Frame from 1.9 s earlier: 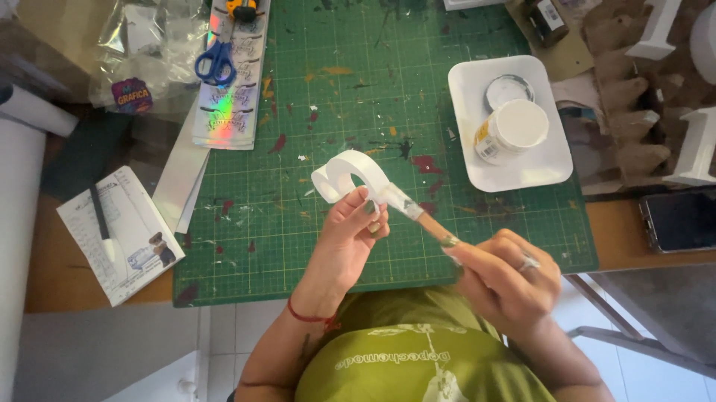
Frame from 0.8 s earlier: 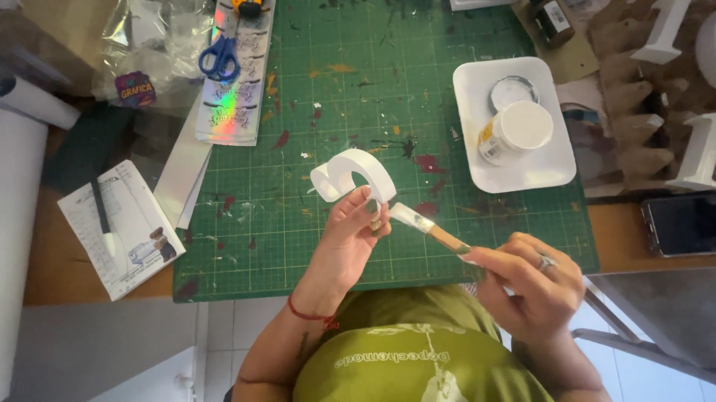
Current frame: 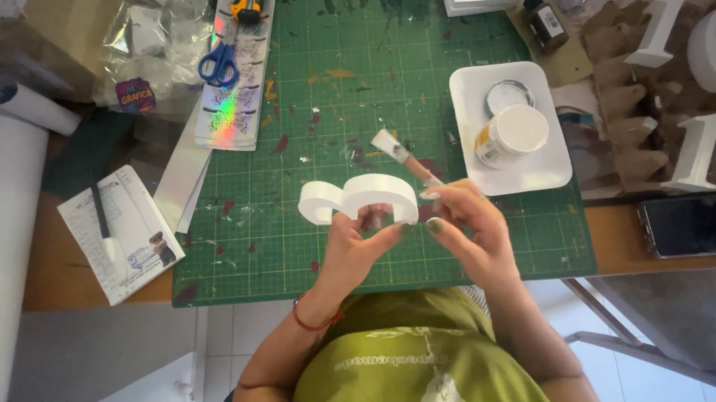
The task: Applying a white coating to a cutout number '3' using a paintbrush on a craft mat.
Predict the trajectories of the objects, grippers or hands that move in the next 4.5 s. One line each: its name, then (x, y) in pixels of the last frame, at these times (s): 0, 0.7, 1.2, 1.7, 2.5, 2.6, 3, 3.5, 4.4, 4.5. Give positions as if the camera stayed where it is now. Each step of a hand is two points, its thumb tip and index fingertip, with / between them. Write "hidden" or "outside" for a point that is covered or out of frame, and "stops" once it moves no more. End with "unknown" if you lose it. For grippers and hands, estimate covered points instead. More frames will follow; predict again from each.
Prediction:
white cutout number 3: (356, 195) (390, 179) (386, 178) (362, 163) (374, 136) (384, 129) (406, 119) (395, 119) stops
flat wooden-handled paintbrush: (425, 175) (429, 164) (427, 171) (552, 157) (572, 150) (570, 153) (550, 150) (513, 196) (472, 204) (472, 202)
left hand: (408, 228)/(389, 226) (398, 224)/(389, 221) (378, 198)/(370, 200) (359, 186)/(350, 187) (368, 163)/(362, 161) (379, 153)/(374, 153) (400, 139)/(393, 149) (388, 137)/(389, 143) (392, 139)/(380, 151) (387, 140)/(378, 149)
right hand: (431, 220)/(427, 198) (446, 203)/(443, 193) (434, 206)/(431, 195) (557, 172)/(562, 165) (613, 144)/(596, 150) (612, 148)/(595, 150) (574, 146)/(558, 149) (546, 220)/(532, 210) (498, 223)/(485, 226) (495, 223)/(483, 224)

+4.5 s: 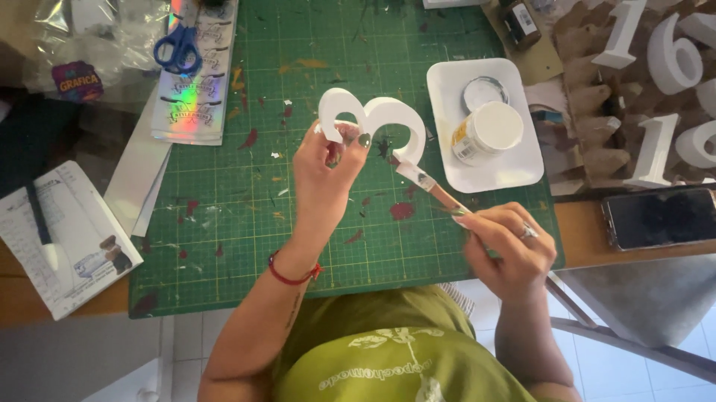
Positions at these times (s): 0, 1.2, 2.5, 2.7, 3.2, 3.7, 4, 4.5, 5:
white cutout number 3: (370, 118) (373, 124) (376, 127) (377, 126) (377, 127) (347, 107) (334, 98) (334, 99) (328, 99)
flat wooden-handled paintbrush: (450, 203) (489, 197) (451, 208) (414, 208) (410, 205) (429, 217) (428, 202) (423, 175) (434, 180)
left hand: (364, 139)/(354, 148) (364, 148)/(361, 147) (372, 153)/(348, 162) (373, 151)/(348, 165) (375, 151)/(348, 168) (340, 133)/(333, 144) (328, 127)/(318, 141) (330, 122)/(323, 138) (326, 124)/(319, 143)
right hand: (473, 224)/(461, 225) (515, 214)/(509, 215) (476, 233)/(462, 231) (429, 229)/(420, 233) (425, 230)/(414, 227) (459, 235)/(440, 243) (454, 219)/(444, 206) (451, 194)/(439, 189) (461, 199)/(451, 194)

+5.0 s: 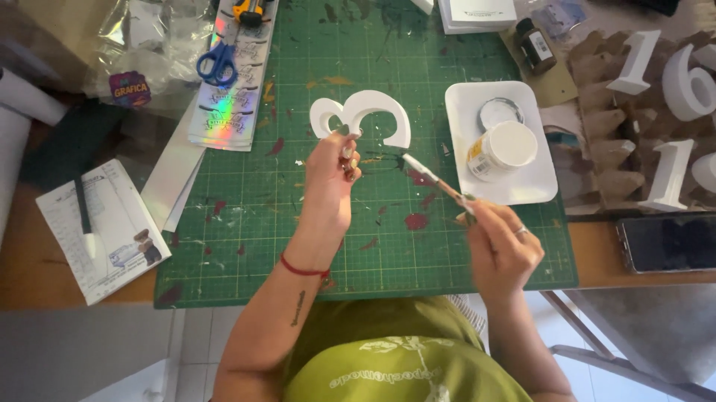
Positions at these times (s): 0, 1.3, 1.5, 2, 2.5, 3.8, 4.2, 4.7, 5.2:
white cutout number 3: (357, 114) (359, 117) (358, 115) (369, 119) (370, 121) (360, 115) (360, 114) (372, 121) (368, 122)
flat wooden-handled paintbrush: (452, 193) (439, 185) (453, 185) (452, 196) (456, 194) (438, 190) (437, 197) (481, 183) (467, 179)
left hand: (353, 136)/(346, 154) (355, 141)/(347, 154) (351, 143)/(349, 145) (360, 142)/(359, 149) (362, 144)/(359, 153) (356, 136)/(348, 155) (357, 139)/(348, 151) (367, 147)/(360, 148) (366, 147)/(358, 152)
right hand: (478, 213)/(468, 208) (466, 207)/(453, 199) (479, 208)/(469, 199) (473, 218)/(466, 212) (477, 217)/(476, 210) (464, 209)/(447, 206) (470, 220)/(449, 217) (502, 216)/(501, 201) (487, 205)/(487, 193)

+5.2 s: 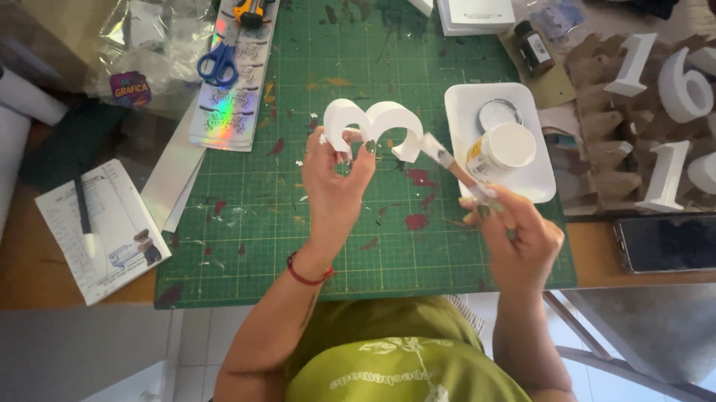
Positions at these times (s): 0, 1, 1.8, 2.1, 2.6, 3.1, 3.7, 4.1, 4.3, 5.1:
white cutout number 3: (370, 124) (386, 132) (367, 118) (356, 113) (352, 109) (359, 110) (364, 116) (365, 117) (362, 116) (394, 167)
flat wooden-handled paintbrush: (468, 181) (441, 187) (467, 182) (465, 194) (450, 194) (401, 183) (402, 169) (405, 161) (404, 174) (463, 197)
left hand: (368, 150)/(360, 154) (384, 155)/(360, 172) (365, 146)/(353, 156) (349, 136)/(346, 146) (347, 132)/(340, 144) (352, 140)/(346, 159) (357, 141)/(349, 157) (359, 138)/(351, 156) (357, 139)/(350, 153) (386, 189)/(379, 182)
right hand: (487, 207)/(487, 195) (454, 220)/(437, 214) (485, 213)/(482, 202) (493, 215)/(489, 202) (474, 221)/(473, 208) (406, 210)/(399, 203) (403, 195)/(396, 188) (406, 186)/(399, 179) (410, 199)/(399, 193) (495, 211)/(494, 207)

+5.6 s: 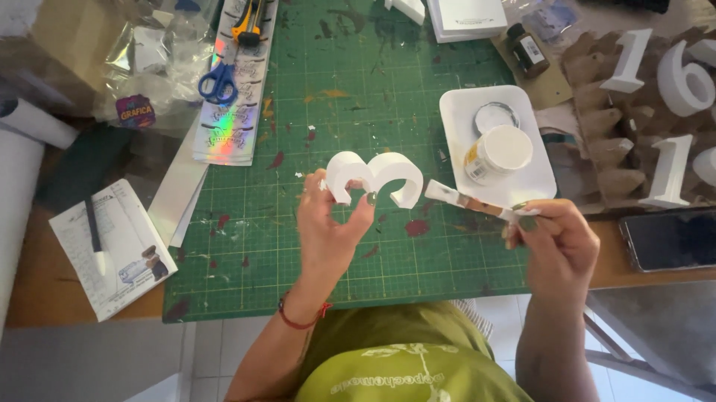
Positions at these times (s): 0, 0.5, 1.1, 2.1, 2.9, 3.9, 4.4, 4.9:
white cutout number 3: (373, 174) (378, 199) (380, 209) (371, 209) (335, 203) (341, 185) (369, 190) (399, 213)
flat wooden-handled paintbrush: (488, 209) (495, 206) (475, 196) (454, 248) (472, 244) (450, 244) (480, 236) (484, 226)
left hand: (366, 201)/(362, 190) (366, 218)/(351, 212) (359, 223)/(353, 217) (356, 225)/(346, 217) (331, 222)/(316, 209) (336, 205)/(327, 211) (357, 208)/(355, 200) (387, 232)/(368, 217)
right hand: (524, 218)/(525, 216) (531, 211)/(532, 207) (525, 189)/(519, 194) (477, 271)/(470, 269) (493, 266)/(496, 265) (467, 262)/(467, 260) (490, 260)/(498, 258) (514, 243)/(523, 248)

